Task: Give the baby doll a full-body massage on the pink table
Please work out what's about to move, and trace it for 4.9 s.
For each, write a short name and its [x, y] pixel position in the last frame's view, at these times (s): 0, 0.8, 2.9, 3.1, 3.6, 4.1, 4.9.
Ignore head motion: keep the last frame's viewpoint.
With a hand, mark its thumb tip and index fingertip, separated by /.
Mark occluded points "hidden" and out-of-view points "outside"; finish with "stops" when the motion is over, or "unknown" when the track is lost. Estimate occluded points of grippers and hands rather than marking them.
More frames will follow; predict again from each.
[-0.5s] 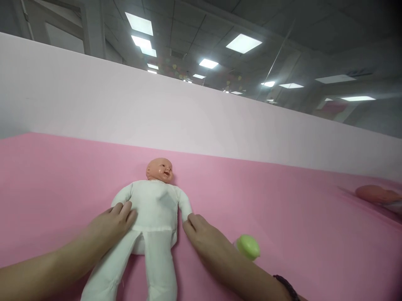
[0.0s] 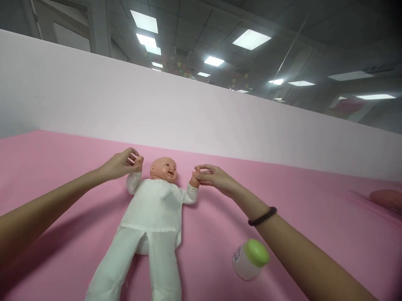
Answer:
baby doll with white cloth body: [155, 214] [156, 214] [154, 210] [157, 198] [153, 214] [149, 226] [149, 235]
left hand: [141, 168]/[138, 161] [143, 165]/[140, 160] [90, 220]/[75, 218] outside outside outside outside/[73, 273]
right hand: [196, 178]/[194, 171] [191, 171]/[190, 169] [217, 201]/[227, 198] [217, 201]/[227, 198] [218, 203]/[225, 200] [216, 189]/[215, 189] [206, 187]/[206, 178]

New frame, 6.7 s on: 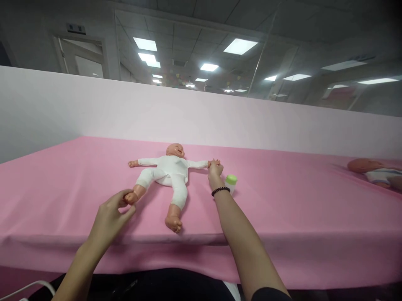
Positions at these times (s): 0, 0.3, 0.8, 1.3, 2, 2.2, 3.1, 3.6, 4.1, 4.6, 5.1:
left hand: [134, 203]/[135, 194] [155, 175]/[157, 174] [153, 177]/[154, 171] [135, 211]/[136, 202] [158, 172]/[160, 172] [152, 178]/[153, 176] [154, 176]/[154, 178] [159, 172]/[158, 171] [144, 210]/[144, 203] [162, 167]/[164, 170] [157, 178]/[154, 179]
right hand: [211, 160]/[215, 158] [190, 156]/[194, 147] [195, 155]/[200, 150] [211, 161]/[211, 159] [180, 165]/[176, 158] [190, 155]/[192, 150] [192, 155]/[195, 149] [188, 156]/[189, 150] [212, 160]/[211, 159] [184, 160]/[183, 153] [197, 153]/[199, 149]

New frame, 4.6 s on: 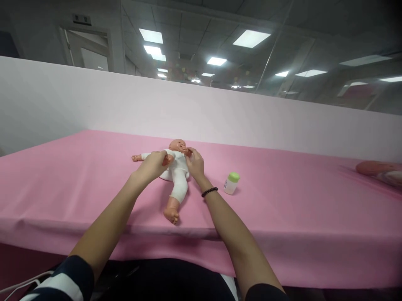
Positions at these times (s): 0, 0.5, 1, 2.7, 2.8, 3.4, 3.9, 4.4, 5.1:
left hand: [165, 162]/[166, 165] [159, 173]/[156, 173] [146, 201]/[145, 194] [140, 204]/[140, 198] [137, 180]/[134, 174] [139, 157]/[133, 159] [141, 150]/[140, 151] [150, 146]/[147, 144] [156, 145]/[152, 142]
right hand: [187, 156]/[186, 149] [199, 150]/[202, 146] unknown

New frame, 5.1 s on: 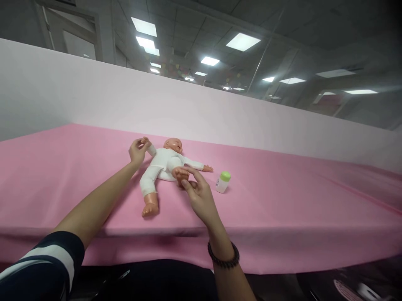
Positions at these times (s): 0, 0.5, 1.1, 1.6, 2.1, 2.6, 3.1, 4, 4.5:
left hand: [149, 144]/[145, 141] [141, 145]/[138, 146] [162, 152]/[163, 149] [136, 147]/[131, 149] [156, 148]/[155, 145] [145, 144]/[140, 143] [137, 146]/[131, 149] [143, 145]/[140, 144] unknown
right hand: [181, 179]/[179, 170] [183, 206]/[185, 191] [171, 172]/[168, 161] [181, 214]/[178, 204] [172, 172]/[168, 162] [177, 186]/[172, 174] [183, 212]/[178, 201] [184, 198]/[180, 185] [189, 200]/[185, 188]

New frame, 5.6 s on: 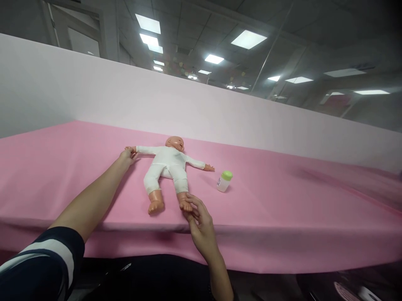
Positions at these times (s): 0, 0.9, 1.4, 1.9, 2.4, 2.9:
left hand: [136, 150]/[132, 148] [149, 144]/[145, 142] [137, 148]/[135, 148] [163, 154]/[162, 150] [145, 143]/[141, 142] [134, 152]/[128, 150]
right hand: [188, 211]/[185, 200] [184, 186]/[179, 174] [193, 208]/[188, 197] [175, 173]/[169, 163] [184, 195]/[179, 183] [188, 217]/[182, 202]

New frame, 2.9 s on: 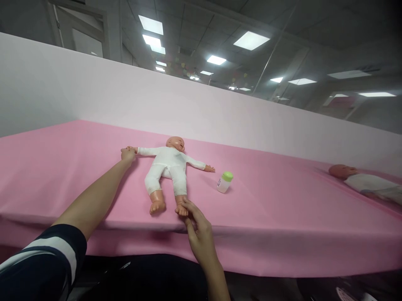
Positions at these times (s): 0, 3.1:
left hand: [135, 151]/[129, 149] [181, 165]/[179, 147]
right hand: [188, 217]/[182, 202] [189, 136]/[175, 128]

